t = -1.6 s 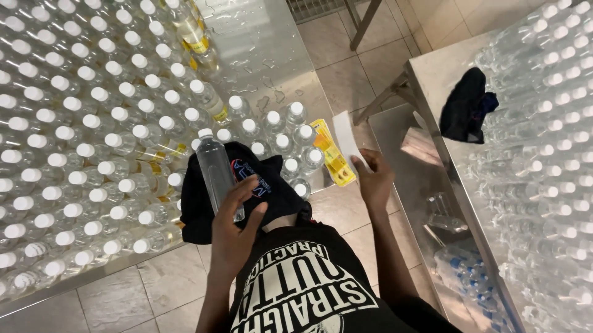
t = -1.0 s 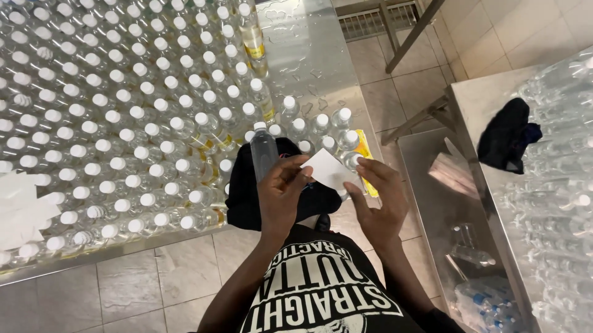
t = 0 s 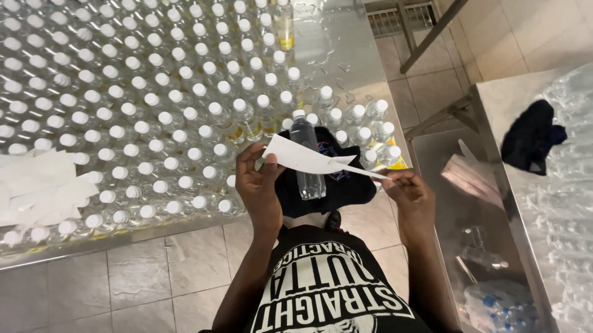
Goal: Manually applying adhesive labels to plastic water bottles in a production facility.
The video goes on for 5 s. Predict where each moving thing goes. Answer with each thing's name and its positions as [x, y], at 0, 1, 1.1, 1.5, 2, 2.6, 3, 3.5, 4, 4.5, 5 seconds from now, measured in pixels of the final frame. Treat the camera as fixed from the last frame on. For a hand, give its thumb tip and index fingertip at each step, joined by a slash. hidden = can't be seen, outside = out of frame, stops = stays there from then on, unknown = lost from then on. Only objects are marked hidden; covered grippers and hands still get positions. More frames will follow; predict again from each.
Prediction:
yellow adhesive label: [306, 157] [329, 174] [316, 182] [282, 200] [299, 169] [338, 163] [303, 214] [338, 197] [328, 181] [317, 176] [318, 178]
white backing paper strips: hidden hidden hidden hidden [166, 171] [14, 177] hidden hidden hidden hidden hidden
left hand: [273, 158]/[265, 144] [315, 211]/[321, 173] [327, 213]/[317, 173] [267, 202]/[283, 185] [99, 188]/[111, 167] outside [251, 210]/[277, 185] [309, 191]/[281, 172] [308, 181]/[287, 169] [297, 182]/[274, 175] [300, 182]/[280, 173]
right hand: [389, 182]/[391, 177] [347, 175]/[357, 168] [335, 183]/[344, 175] [292, 207]/[301, 193] [339, 165]/[354, 149] [373, 167]/[364, 153] [326, 228]/[313, 241] [389, 193]/[384, 191] [346, 180]/[345, 177] [329, 171]/[335, 173] [326, 177]/[332, 178]

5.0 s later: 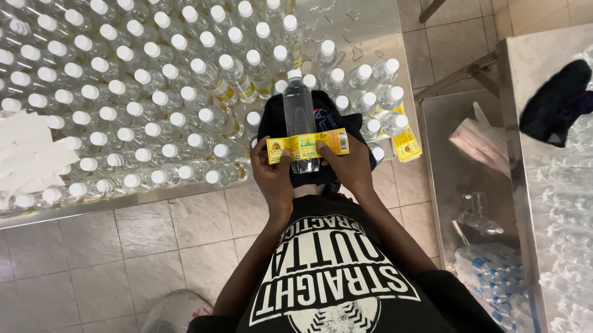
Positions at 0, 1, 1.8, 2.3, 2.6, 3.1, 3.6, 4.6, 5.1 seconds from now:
clear water bottle with white cap: [301, 122] [270, 125] [278, 155] [361, 131] [383, 109] outside outside stops
clear water bottle with white cap: [385, 72] [385, 72] [385, 72] [385, 72] [385, 72] [385, 72] [385, 72] [411, 24] [308, 127]
yellow adhesive label: [307, 146] [312, 136] [312, 125] [312, 118] [337, 105] [356, 39] outside stops
left hand: [288, 150]/[266, 139] [267, 111]/[227, 89] [306, 165]/[238, 98] [340, 172]/[336, 155] [352, 128]/[345, 100] [346, 99]/[320, 65] [283, 136]/[266, 120] [250, 161]/[241, 141] [238, 200]/[237, 181]
right hand: [316, 145]/[323, 146] [323, 160]/[382, 115] [315, 198]/[338, 123] [400, 135]/[421, 111] [421, 115]/[443, 87] outside outside [425, 20]/[433, 3] [306, 75]/[328, 42]

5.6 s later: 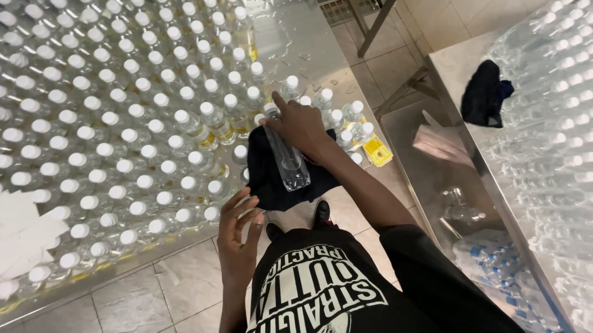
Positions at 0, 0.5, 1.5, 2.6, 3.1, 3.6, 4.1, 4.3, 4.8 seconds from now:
clear water bottle with white cap: [285, 151] [285, 137] stops
yellow adhesive label: hidden [364, 129] [381, 125] [348, 153] [310, 153] [337, 132] [292, 171] [279, 170] [310, 130]
white backing paper strips: hidden hidden hidden hidden hidden hidden hidden [246, 173] outside
left hand: [259, 217]/[256, 200] [318, 182]/[318, 170] [366, 145]/[349, 116] [335, 147]/[334, 138] [284, 136]/[268, 119] [312, 166]/[315, 145] [277, 175]/[293, 159] [224, 172]/[241, 179] outside
right hand: [264, 119]/[278, 90] [363, 149]/[366, 138] [395, 135]/[401, 131] [346, 139]/[346, 132] [365, 137]/[359, 127] [359, 122]/[365, 114] [299, 172]/[301, 163] [296, 160]/[300, 149] [346, 124]/[342, 115]

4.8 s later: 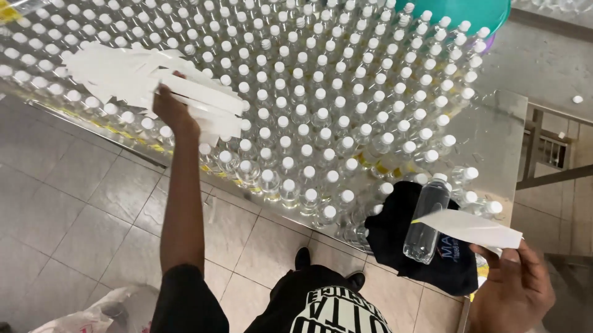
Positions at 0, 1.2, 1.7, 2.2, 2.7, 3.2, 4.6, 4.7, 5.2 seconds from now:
clear water bottle with white cap: [427, 218] [427, 218] [427, 218] [427, 218] [427, 218] [421, 215] [512, 270] [515, 278] [577, 237]
yellow adhesive label: [468, 228] [432, 234] [426, 239] [423, 239] [426, 236] [441, 249] [470, 229] [470, 243] [530, 239]
left hand: [167, 89]/[172, 76] [423, 229]/[411, 209] [409, 230]/[396, 222] [405, 228]/[395, 223] [410, 230]/[400, 229] [416, 209]/[404, 183] [460, 285]/[468, 257] [466, 270]/[479, 245] [489, 268]/[478, 226]
right hand: [511, 252]/[515, 242] [464, 280]/[467, 259] [448, 248]/[440, 249] [443, 246]/[439, 245] [425, 247]/[438, 249] [422, 272]/[465, 245] [542, 288]/[571, 292] [549, 292]/[574, 290] outside

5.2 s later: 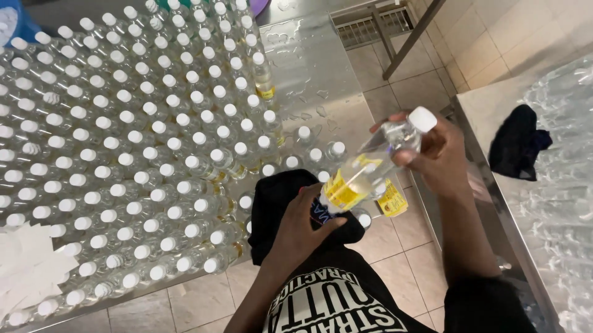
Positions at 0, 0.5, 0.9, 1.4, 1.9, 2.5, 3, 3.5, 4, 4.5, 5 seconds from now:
clear water bottle with white cap: [371, 165] [279, 90] [267, 95] [267, 95] [267, 95] hidden hidden hidden hidden hidden hidden
clear water bottle with white cap: [364, 168] [364, 168] [364, 168] [362, 168] [372, 163] [294, 198] [287, 201] stops
yellow adhesive label: [343, 191] [281, 104] [273, 109] [273, 109] hidden hidden hidden hidden hidden hidden hidden
yellow adhesive label: hidden hidden hidden hidden hidden hidden hidden [384, 190] [407, 169] [362, 210] [356, 239]
left hand: [345, 224]/[323, 187] [264, 240]/[250, 222] [253, 238]/[242, 224] [253, 236]/[246, 217] [231, 282]/[230, 264] [237, 310]/[238, 289] [232, 283]/[232, 262] [307, 267]/[307, 246] [335, 247]/[334, 227] [340, 205]/[330, 187] [344, 226]/[340, 214]
right hand: [389, 155]/[394, 118] [270, 97]/[274, 74] [278, 104]/[278, 79] [362, 173]/[351, 158] [380, 127]/[375, 118] [271, 158]/[287, 167] [503, 240]/[483, 223] [372, 204]/[373, 196] [421, 195]/[423, 184] [391, 221]/[395, 209] [349, 230]/[355, 210]

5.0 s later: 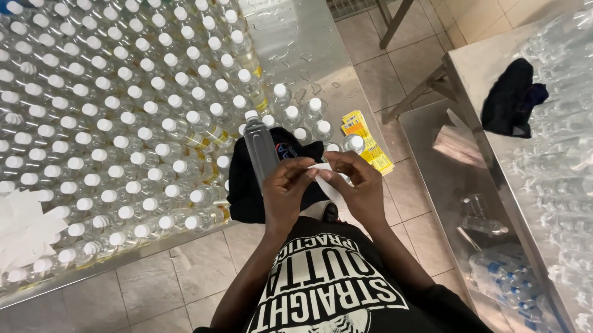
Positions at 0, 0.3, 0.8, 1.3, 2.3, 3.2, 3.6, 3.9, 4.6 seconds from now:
yellow adhesive label: [328, 183] [320, 181] [274, 192] [268, 179] [262, 165] [269, 193] [273, 179] stops
left hand: [315, 171]/[311, 159] [298, 173]/[295, 162] [253, 172]/[233, 153] [242, 215]/[256, 184] outside [247, 191]/[250, 181] [257, 181]/[253, 172] stops
right hand: [320, 174]/[326, 154] [334, 164]/[337, 157] [305, 174]/[309, 150] [291, 163]/[303, 155] [287, 171]/[290, 155] [311, 189]/[303, 194] [303, 195]/[303, 179] [292, 168]/[298, 164] [285, 172]/[292, 169]

